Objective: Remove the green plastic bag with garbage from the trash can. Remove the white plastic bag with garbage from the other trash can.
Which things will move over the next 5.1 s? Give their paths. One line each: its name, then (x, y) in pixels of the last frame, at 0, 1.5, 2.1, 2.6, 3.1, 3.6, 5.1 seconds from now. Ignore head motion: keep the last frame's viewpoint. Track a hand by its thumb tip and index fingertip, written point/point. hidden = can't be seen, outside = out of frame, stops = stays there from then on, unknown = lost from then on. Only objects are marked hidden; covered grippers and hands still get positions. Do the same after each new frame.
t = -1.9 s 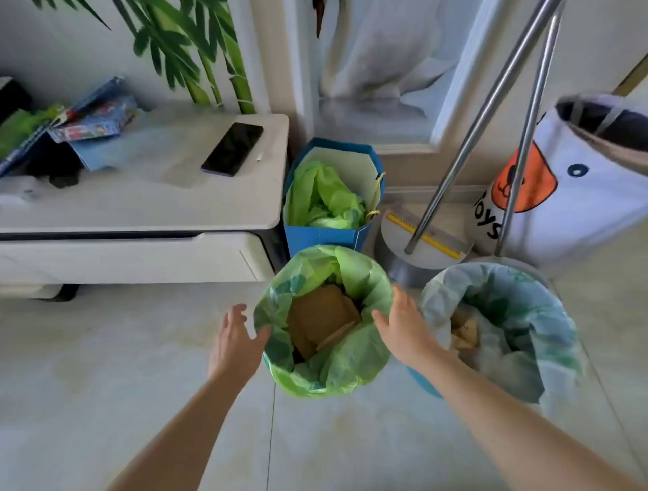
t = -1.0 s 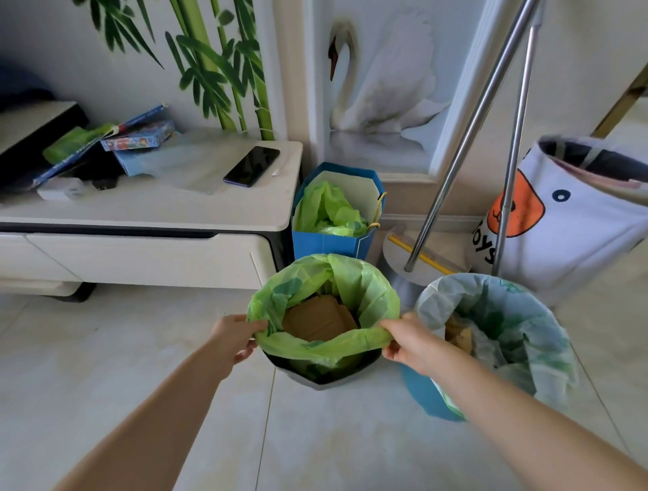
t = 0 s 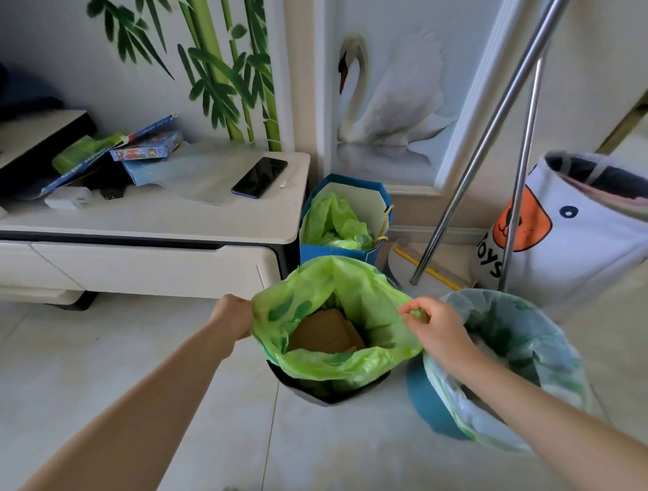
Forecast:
green plastic garbage bag with lime print: (334, 322) (322, 253) (307, 383) outside (306, 473) (322, 463) (341, 473)
white plastic garbage bag with green drawstring: (511, 359) (511, 359) (511, 359) (511, 359) (511, 359) (511, 359) (498, 369)
left hand: (249, 309)/(255, 313) (107, 139)/(111, 169) outside outside (83, 455)/(101, 453) (154, 433)/(164, 443) (428, 340)/(421, 335)
right hand: (405, 315)/(399, 311) (507, 156)/(481, 157) outside/(607, 229) outside (472, 452)/outside (473, 451)/(473, 467) (581, 386)/(571, 400)

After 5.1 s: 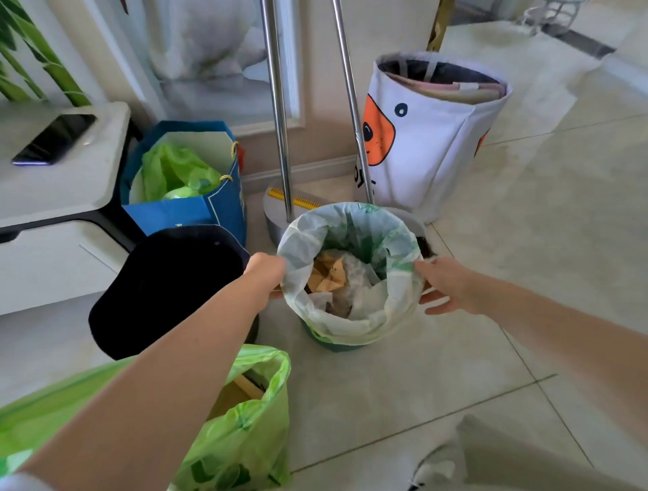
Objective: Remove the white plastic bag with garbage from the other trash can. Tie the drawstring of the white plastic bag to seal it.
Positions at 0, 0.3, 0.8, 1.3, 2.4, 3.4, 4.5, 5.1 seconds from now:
white plastic garbage bag with green drawstring: (349, 273) (351, 269) (357, 267) (359, 277) (486, 235) outside outside outside
left hand: (281, 267)/(279, 266) (286, 262)/(283, 260) (285, 241)/(282, 235) (268, 275)/(271, 271) outside (150, 452)/(164, 426) outside outside
right hand: (413, 264)/(411, 279) (421, 265)/(421, 266) (431, 245)/(426, 235) (445, 277)/(440, 277) outside (610, 379)/(605, 388) (448, 366)/(457, 351) (395, 362)/(410, 358)

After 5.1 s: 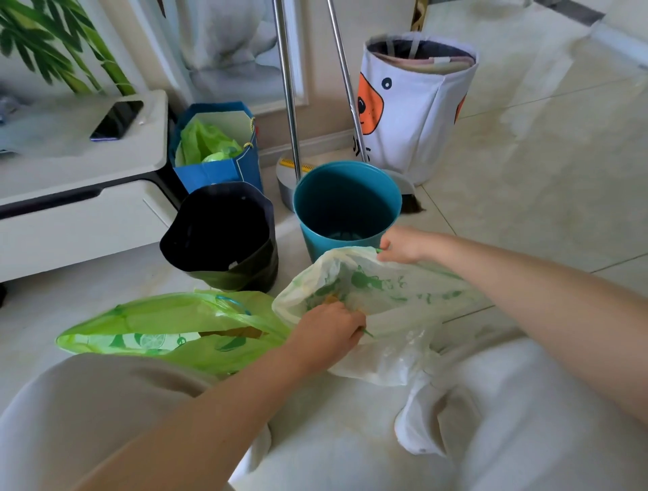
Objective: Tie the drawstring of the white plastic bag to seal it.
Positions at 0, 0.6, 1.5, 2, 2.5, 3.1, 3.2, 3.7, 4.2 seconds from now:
left hand: (365, 323)/(362, 324) (349, 245)/(353, 245) (360, 203)/(367, 201) (396, 245)/(364, 213) (357, 233)/(360, 228) (354, 246)/(355, 255) (360, 250)/(353, 241) (348, 237)/(346, 237) (330, 228)/(336, 239)
right hand: (377, 256)/(389, 257) (393, 190)/(397, 195) (358, 218)/(362, 222) (356, 173)/(354, 182) (378, 132)/(380, 137) (358, 162)/(358, 166) (362, 159)/(359, 161) (371, 151)/(362, 149) (394, 138)/(391, 138)

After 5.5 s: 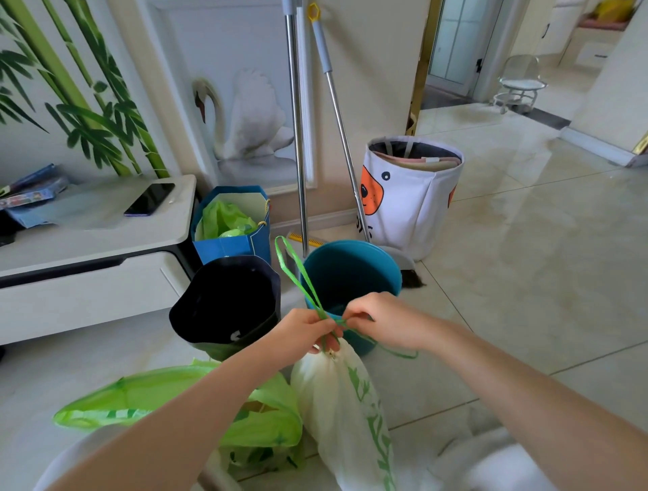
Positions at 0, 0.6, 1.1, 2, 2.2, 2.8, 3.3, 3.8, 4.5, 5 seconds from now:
white plastic garbage bag with green drawstring: (342, 415) (342, 415) (342, 420) (342, 426) (340, 427) (338, 426) (340, 427) (339, 424) (339, 430) (342, 445)
left hand: (332, 321)/(343, 334) (336, 324)/(343, 337) (325, 323)/(335, 337) (324, 348)/(325, 342) (312, 339)/(320, 334) (329, 339)/(326, 336) (329, 336)/(332, 339) (331, 333)/(337, 333) (323, 341)/(326, 343) (329, 404)/(331, 405)
right hand: (347, 319)/(341, 330) (349, 314)/(346, 314) (345, 347)/(356, 356) (328, 347)/(326, 348) (328, 344)/(328, 352) (332, 339)/(325, 335) (336, 322)/(334, 333) (340, 309)/(352, 324) (354, 309)/(374, 321) (381, 318)/(400, 322)

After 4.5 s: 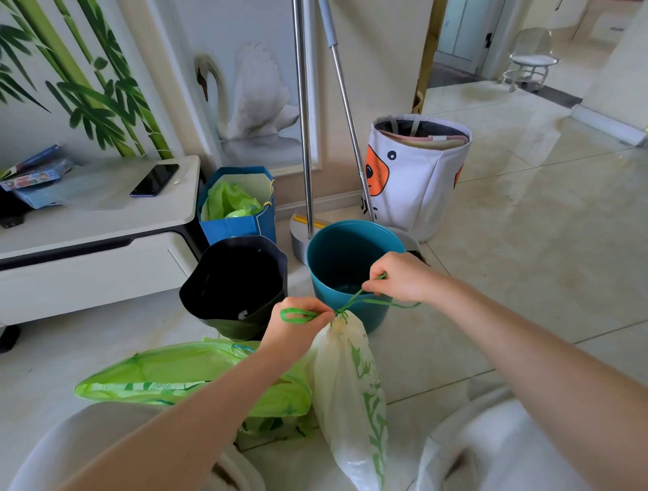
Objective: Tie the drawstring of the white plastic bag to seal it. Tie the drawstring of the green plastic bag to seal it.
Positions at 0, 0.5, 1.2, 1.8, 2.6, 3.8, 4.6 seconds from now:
green plastic garbage bag with lime print: (197, 377) (197, 377) (197, 377) (186, 401) (158, 405) outside (163, 441)
white plastic garbage bag with green drawstring: (348, 397) (351, 412) (339, 407) stops
left hand: (332, 315)/(335, 316) (338, 374)/(340, 375) (197, 428)/(205, 396) (124, 451)/(154, 427) (134, 362)/(129, 364) (123, 298)/(119, 311) (250, 350)/(229, 302)
right hand: (362, 285)/(382, 296) (388, 293)/(407, 297) (314, 304)/(320, 315) (247, 362)/(258, 348) (214, 308)/(221, 313) (166, 233)/(170, 254) (166, 297)/(173, 300)

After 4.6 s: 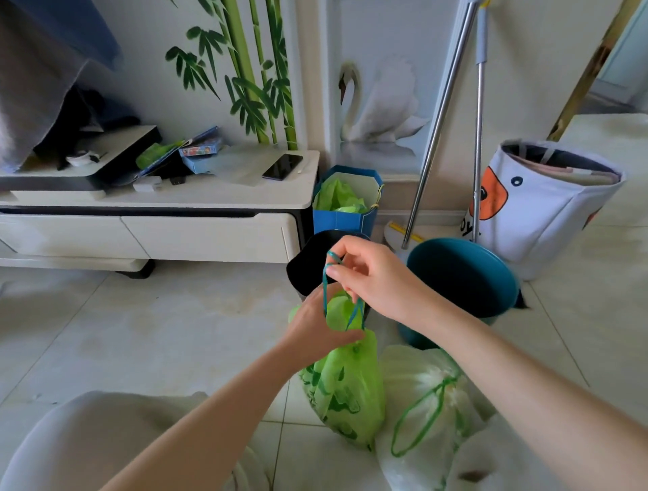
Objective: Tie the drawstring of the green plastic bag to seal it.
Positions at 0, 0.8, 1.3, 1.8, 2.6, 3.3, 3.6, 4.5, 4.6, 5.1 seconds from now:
green plastic garbage bag with lime print: (342, 377) (347, 369) (345, 376) (342, 374) (328, 377) (343, 372) (344, 369) (343, 382) (341, 383) (335, 382)
left hand: (365, 333)/(352, 286) (357, 321)/(339, 338) (345, 338)/(342, 312) (344, 324)/(347, 335) (326, 319)/(329, 332) (329, 321)/(341, 326) (329, 320)/(337, 321) (349, 330)/(342, 355) (343, 329)/(346, 350) (337, 332)/(343, 340)
right hand: (327, 266)/(329, 270) (364, 236)/(361, 247) (355, 248)/(351, 256) (379, 237)/(374, 243) (376, 248)/(369, 253) (344, 247)/(339, 250) (337, 253)/(333, 256) (341, 336)/(341, 335) (347, 355)/(346, 340) (360, 340)/(368, 367)

